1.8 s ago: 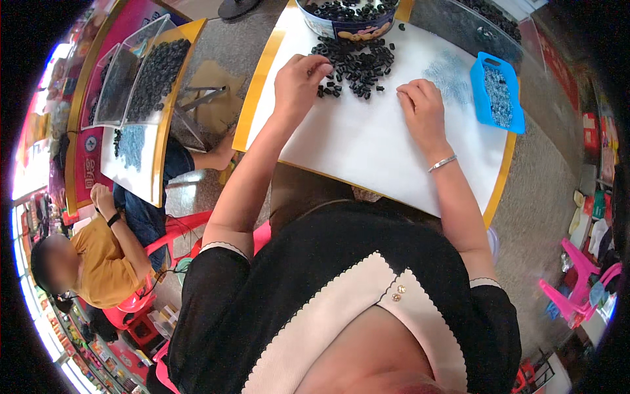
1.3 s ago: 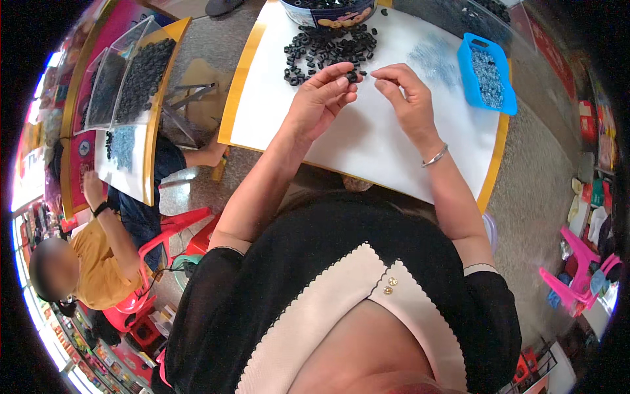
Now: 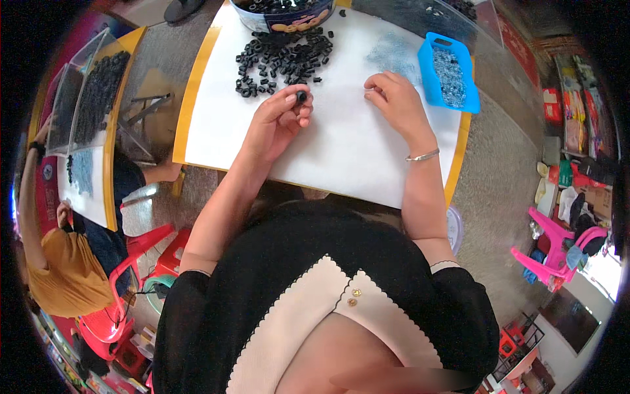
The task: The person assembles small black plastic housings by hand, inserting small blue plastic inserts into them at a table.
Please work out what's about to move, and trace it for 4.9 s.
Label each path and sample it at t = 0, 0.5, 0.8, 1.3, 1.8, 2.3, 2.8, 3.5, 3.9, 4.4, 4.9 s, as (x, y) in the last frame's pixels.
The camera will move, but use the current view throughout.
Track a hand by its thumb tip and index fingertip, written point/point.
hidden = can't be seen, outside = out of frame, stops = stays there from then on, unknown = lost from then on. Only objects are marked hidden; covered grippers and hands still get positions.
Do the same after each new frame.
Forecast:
small black plastic housing: (300, 97) (316, 99) (322, 103) (321, 100) (325, 104) (302, 94) (309, 90) (314, 94) (316, 98) (321, 102) (319, 103)
tiny blue plastic insert: (368, 91) (339, 94) (323, 101) (323, 99) (325, 103) (302, 94) (309, 90) hidden hidden hidden hidden
left hand: (291, 96)/(308, 89) (305, 99)/(318, 92) (313, 103)/(325, 97) (312, 100)/(323, 93) (318, 105)/(330, 99) (294, 94)/(309, 86) (299, 92)/(312, 83) (304, 95)/(315, 88) (310, 97)/(319, 92) (314, 100)/(326, 96) (314, 100)/(331, 104)
right hand: (370, 94)/(373, 92) (345, 94)/(339, 89) (331, 102)/(326, 96) (331, 103)/(328, 97) (332, 106)/(332, 100) (334, 86)/(333, 78) (334, 80)/(328, 69) (322, 98)/(323, 89) (324, 103)/(324, 96) (322, 109)/(323, 100) (325, 112)/(328, 100)

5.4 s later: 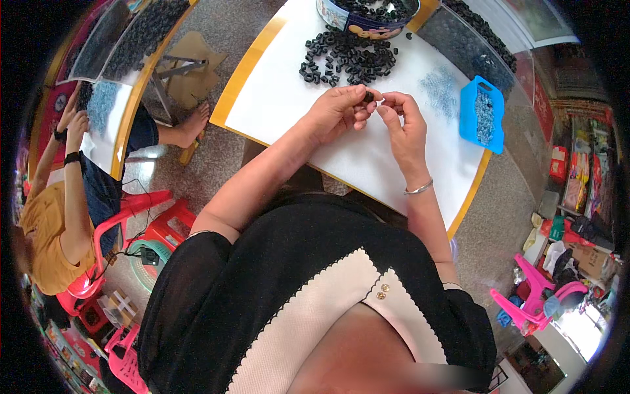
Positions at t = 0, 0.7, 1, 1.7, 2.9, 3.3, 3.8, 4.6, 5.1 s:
small black plastic housing: (368, 97) (389, 87) hidden hidden hidden hidden hidden hidden hidden
small black plastic housing: hidden hidden hidden hidden (374, 72) (367, 88) (364, 89) (368, 93) (375, 98)
tiny blue plastic insert: hidden hidden hidden hidden hidden hidden hidden (425, 95) (384, 94)
left hand: (364, 84)/(378, 97) (355, 83)/(379, 108) (361, 81)/(380, 100) (376, 100)/(386, 109) (355, 75)/(370, 81) (359, 82)/(370, 85) (358, 81)/(370, 86) (362, 84)/(374, 90) (369, 89)/(378, 92)
right hand: (382, 107)/(385, 98) (388, 94)/(391, 83) (480, 12)/(486, 6) (340, 43)/(339, 37) (375, 76)/(377, 67) (376, 102)/(377, 88) (428, 119)/(430, 111) (430, 100)/(426, 93) (393, 99)/(389, 92)

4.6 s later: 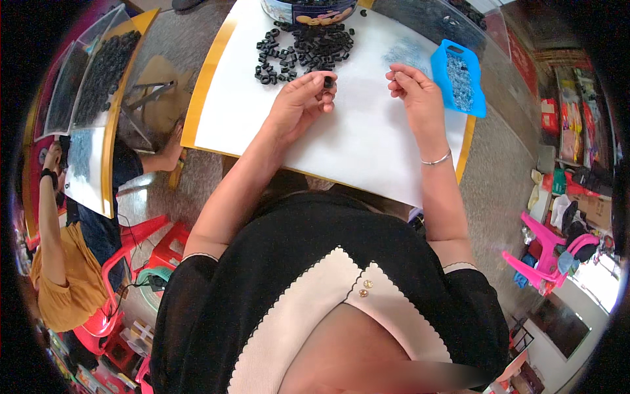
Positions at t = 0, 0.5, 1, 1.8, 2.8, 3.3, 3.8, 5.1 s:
small black plastic housing: (328, 83) (337, 86) (340, 87) (339, 91) (326, 79) (327, 85) (320, 75) (320, 81)
tiny blue plastic insert: (391, 71) (344, 80) (340, 86) (339, 91) hidden hidden hidden hidden
left hand: (320, 75)/(335, 77) (328, 78)/(339, 79) (332, 83)/(343, 83) (329, 82)/(343, 85) (315, 75)/(326, 74) stops
right hand: (397, 75)/(392, 69) (354, 83)/(348, 77) (342, 93)/(341, 84) (339, 66)/(338, 61) (337, 78)/(332, 71) (335, 81)/(331, 75) (334, 75)/(331, 69) (330, 83)/(328, 78)

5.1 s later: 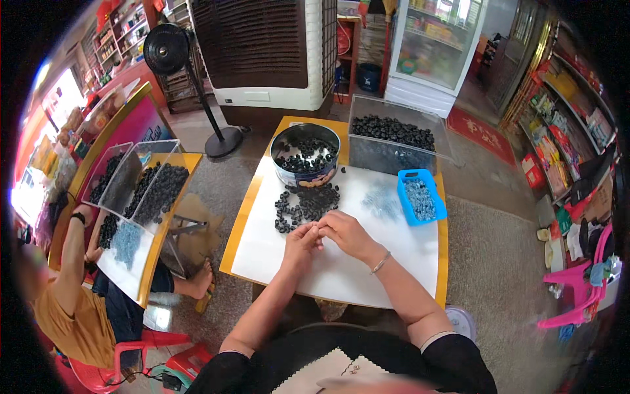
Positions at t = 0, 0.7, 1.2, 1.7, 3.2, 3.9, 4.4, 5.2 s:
left hand: (316, 227)/(321, 225) (314, 224)/(319, 222) (315, 226)/(320, 224) (315, 225)/(322, 224) (315, 227)/(321, 223) (315, 230)/(326, 230) (313, 219)/(323, 217) (302, 218)/(317, 217)

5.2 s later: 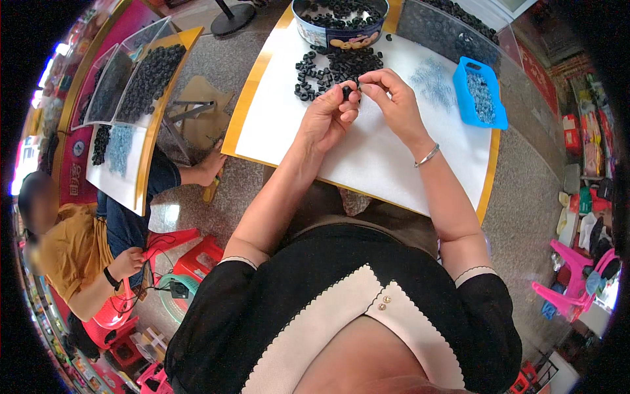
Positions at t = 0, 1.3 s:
left hand: (333, 82)/(353, 84) (349, 88)/(359, 85)
right hand: (367, 87)/(364, 82) (360, 98)/(356, 88)

